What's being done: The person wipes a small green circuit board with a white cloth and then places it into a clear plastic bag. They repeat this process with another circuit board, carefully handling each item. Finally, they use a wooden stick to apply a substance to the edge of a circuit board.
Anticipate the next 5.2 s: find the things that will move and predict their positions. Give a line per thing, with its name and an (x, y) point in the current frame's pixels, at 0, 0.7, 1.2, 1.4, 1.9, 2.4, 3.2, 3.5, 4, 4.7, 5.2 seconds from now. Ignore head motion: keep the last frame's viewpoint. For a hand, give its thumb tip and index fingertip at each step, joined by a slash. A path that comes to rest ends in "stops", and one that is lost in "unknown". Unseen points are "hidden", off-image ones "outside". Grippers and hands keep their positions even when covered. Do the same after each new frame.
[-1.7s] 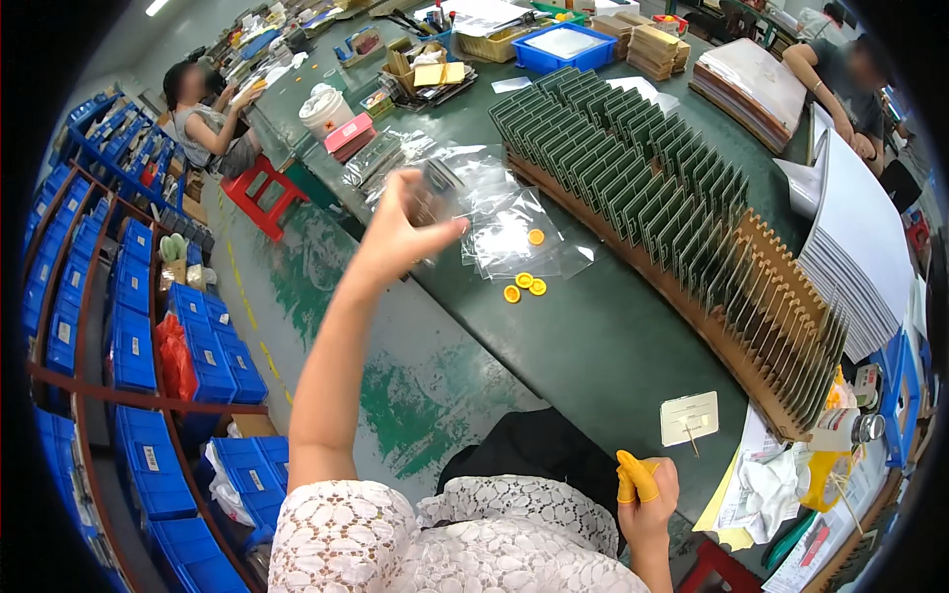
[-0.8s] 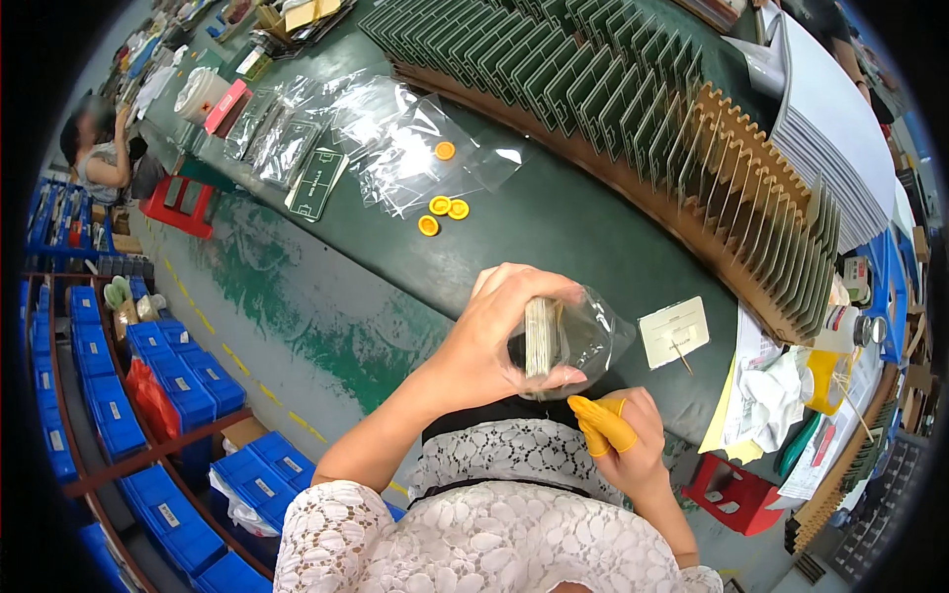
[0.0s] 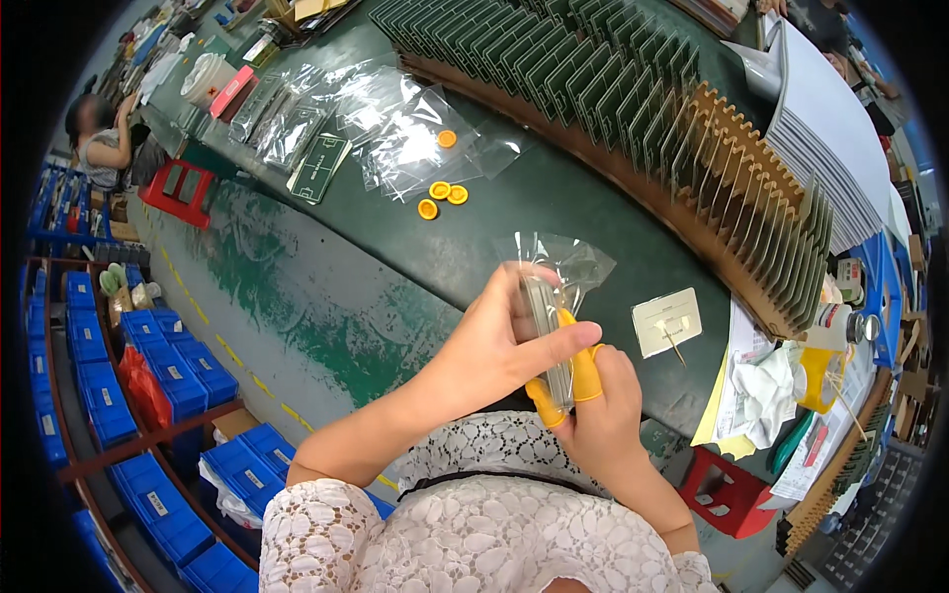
clear bag of green boards: (553, 326) (562, 313) (563, 307) (563, 319) (562, 331) (558, 333) (568, 306) (549, 312) (530, 291) (517, 274) (517, 275)
left hand: (584, 326)/(554, 284) (531, 271)/(552, 273) (503, 305)/(497, 208) (508, 344)/(534, 234) (512, 331)/(539, 272) (510, 335)/(537, 276) (493, 293)/(486, 238) (547, 348)/(540, 286) (500, 304)/(528, 266) (504, 302)/(499, 264) (501, 312)/(494, 261)
right hand: (531, 389)/(565, 349) (545, 372)/(568, 335) (621, 322)/(590, 326) (623, 330)/(591, 342) (615, 336)/(588, 348) (612, 339)/(574, 343) (622, 337)/(573, 335) (560, 385)/(566, 329) (563, 345)/(609, 272) (576, 310)/(610, 262) (578, 314)/(606, 269)

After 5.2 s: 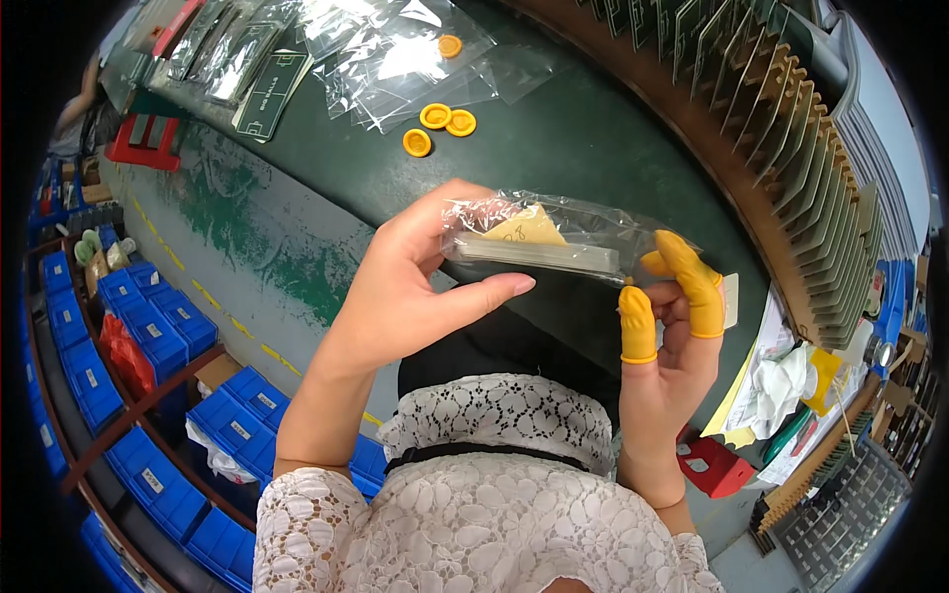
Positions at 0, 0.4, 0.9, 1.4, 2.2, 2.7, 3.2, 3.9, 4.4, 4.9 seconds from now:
clear bag of green boards: (543, 245) (542, 259) (526, 201) (514, 188) stops
clear bag of green boards: (240, 58) (240, 58) (240, 58) (240, 58) (240, 58) (255, 28) (222, 18) (633, 318) (619, 321) (613, 317)
cream card with a wooden swab on it: (728, 301) (728, 301) (728, 301) (728, 301) (728, 301) (710, 301) (725, 324) stops
left hand: (515, 288)/(509, 220) (520, 298)/(518, 245) (481, 195)/(456, 174) (265, 65)/(217, 82) (243, 59)/(225, 82) (258, 58)/(241, 73) (231, 61)/(210, 56) (569, 318)/(637, 263) (554, 322)/(573, 257) (563, 319)/(578, 249)
right hand: (614, 300)/(659, 249) (611, 309)/(655, 258) (591, 318)/(623, 269) (590, 328)/(597, 297) (579, 406)/(589, 379) (656, 323)/(687, 278) (682, 353)/(713, 313) (621, 331)/(687, 244) (628, 373)/(711, 275) (689, 353)/(766, 289)

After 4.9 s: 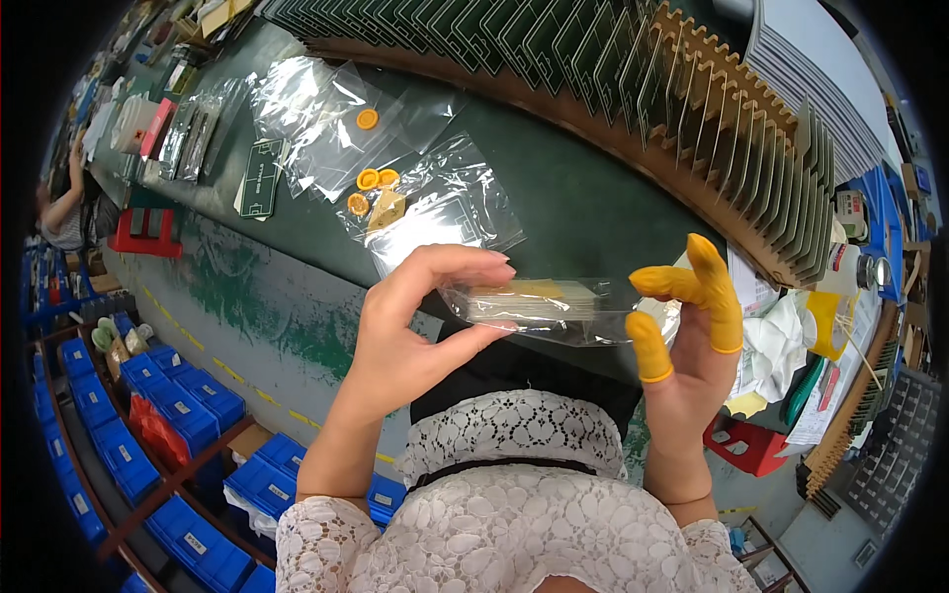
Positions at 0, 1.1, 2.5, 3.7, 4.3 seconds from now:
clear bag of green boards: (537, 308) (533, 302) (537, 300) (525, 303) (484, 300)
left hand: (502, 322)/(493, 258) (496, 325)/(484, 243) (498, 311)/(471, 201) (435, 309)/(428, 297) (567, 369)/(602, 355)
right hand: (624, 325)/(686, 241) (612, 323)/(651, 243) (603, 329)/(642, 248) (578, 336)/(601, 270) (579, 332)/(597, 269)

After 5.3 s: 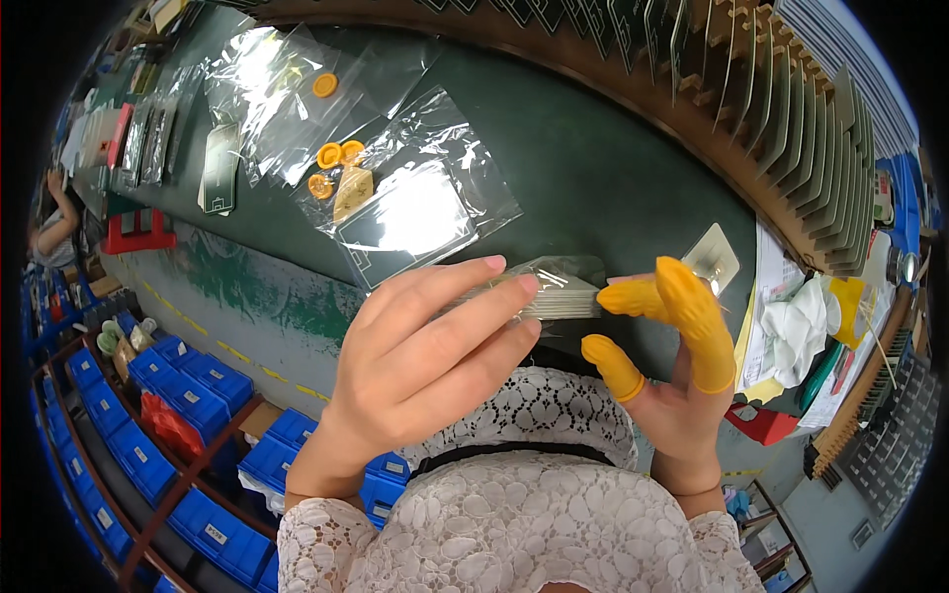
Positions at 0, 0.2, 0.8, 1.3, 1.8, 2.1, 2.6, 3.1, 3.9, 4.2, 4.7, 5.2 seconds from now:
clear bag of green boards: (540, 296) (540, 298) (536, 301) (534, 301) (532, 300) (521, 301) (516, 300) (519, 297) (507, 302) (510, 303) stops
left hand: (508, 348)/(519, 323) (505, 349)/(519, 323) (504, 352)/(524, 326) (499, 345)/(526, 330) (497, 335)/(514, 331) (486, 334)/(498, 324) (491, 334)/(516, 307) (495, 336)/(536, 318) (480, 341)/(484, 328) (482, 332)/(474, 333) (478, 324)/(473, 327) (474, 321)/(471, 327)
right hand: (589, 349)/(619, 281) (597, 344)/(613, 293) (595, 346)/(622, 280) (593, 339)/(630, 260) (591, 338)/(628, 257) (590, 339)/(627, 258) (589, 342)/(619, 272) (563, 351)/(607, 256) (567, 340)/(608, 253) (576, 343)/(603, 278) (594, 359)/(604, 318) (595, 343)/(617, 305)

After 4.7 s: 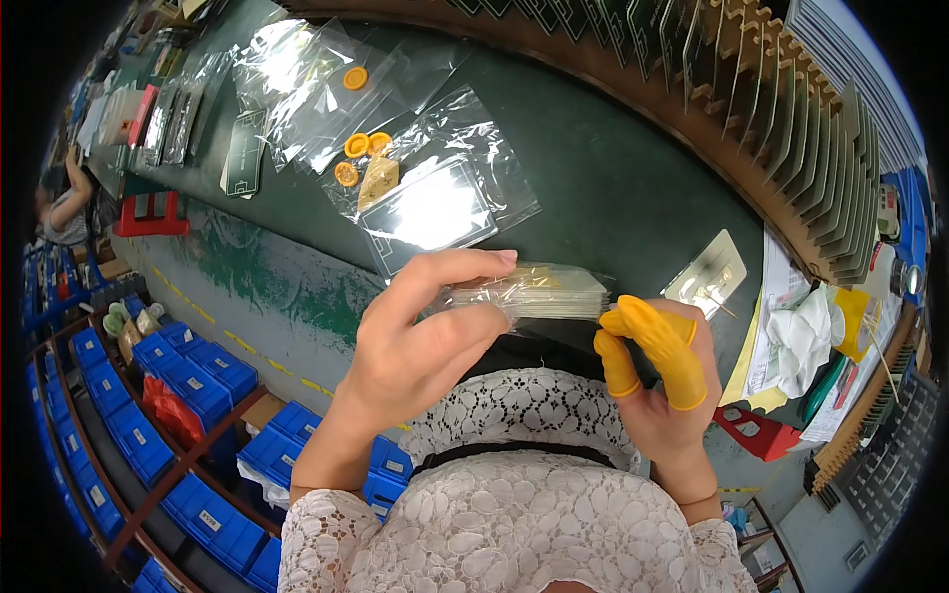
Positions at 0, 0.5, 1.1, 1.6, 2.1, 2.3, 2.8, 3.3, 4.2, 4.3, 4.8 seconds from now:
clear bag of green boards: (528, 295) (532, 293) (531, 294) (529, 296) (530, 298) (531, 292) (530, 295) (528, 298) (531, 301) (532, 300) (550, 262)
left hand: (493, 316)/(490, 316) (490, 312)/(488, 315) (493, 316)/(492, 315) (492, 317)/(494, 318) (490, 317)/(496, 318) (496, 318)/(504, 307) (488, 315)/(494, 315) (498, 318)/(507, 306) (499, 320)/(491, 247) (503, 321)/(505, 258) (521, 281)/(524, 242)
right hand: (604, 356)/(616, 313) (606, 339)/(629, 301) (604, 330)/(636, 282) (599, 335)/(622, 296) (601, 340)/(624, 303) (600, 349)/(621, 316) (598, 335)/(619, 301) (603, 336)/(624, 300) (614, 326)/(641, 284) (617, 321)/(643, 281) (643, 323)/(683, 273)

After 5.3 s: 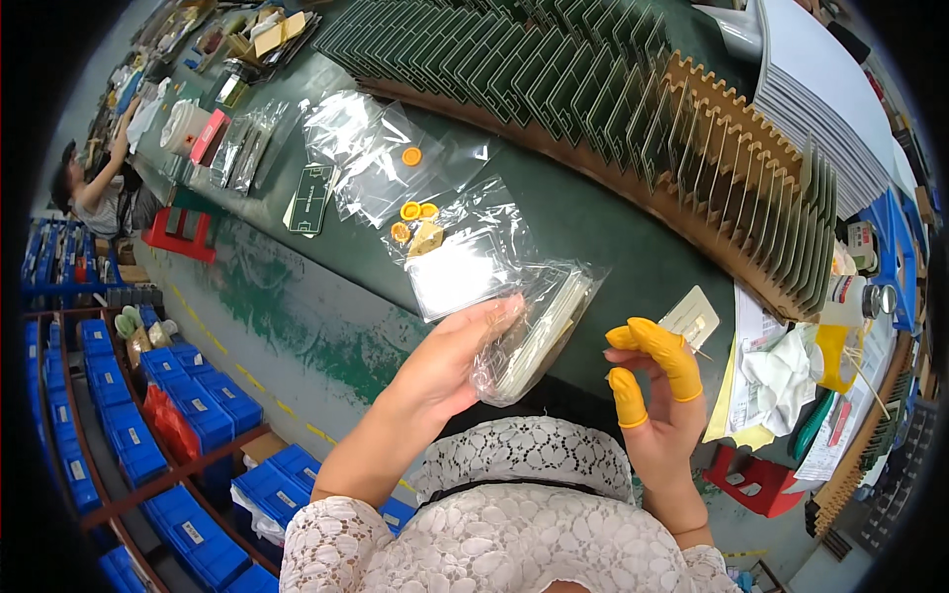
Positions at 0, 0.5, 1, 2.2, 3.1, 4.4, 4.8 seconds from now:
clear bag of green boards: (537, 332) (539, 337) (534, 321) (572, 374) (547, 346) (562, 369) (575, 375)
left hand: (509, 290)/(540, 308) (506, 304)/(546, 315) (505, 284)/(543, 295) (566, 307)/(575, 337) (549, 370)/(564, 312) (521, 361)/(546, 332) (594, 328)/(600, 275)
right hand: (609, 376)/(629, 331) (606, 380)/(623, 338) (605, 384)/(619, 343) (606, 319)/(571, 295) (577, 361)/(584, 318) (594, 387)/(599, 350) (630, 352)/(586, 334)

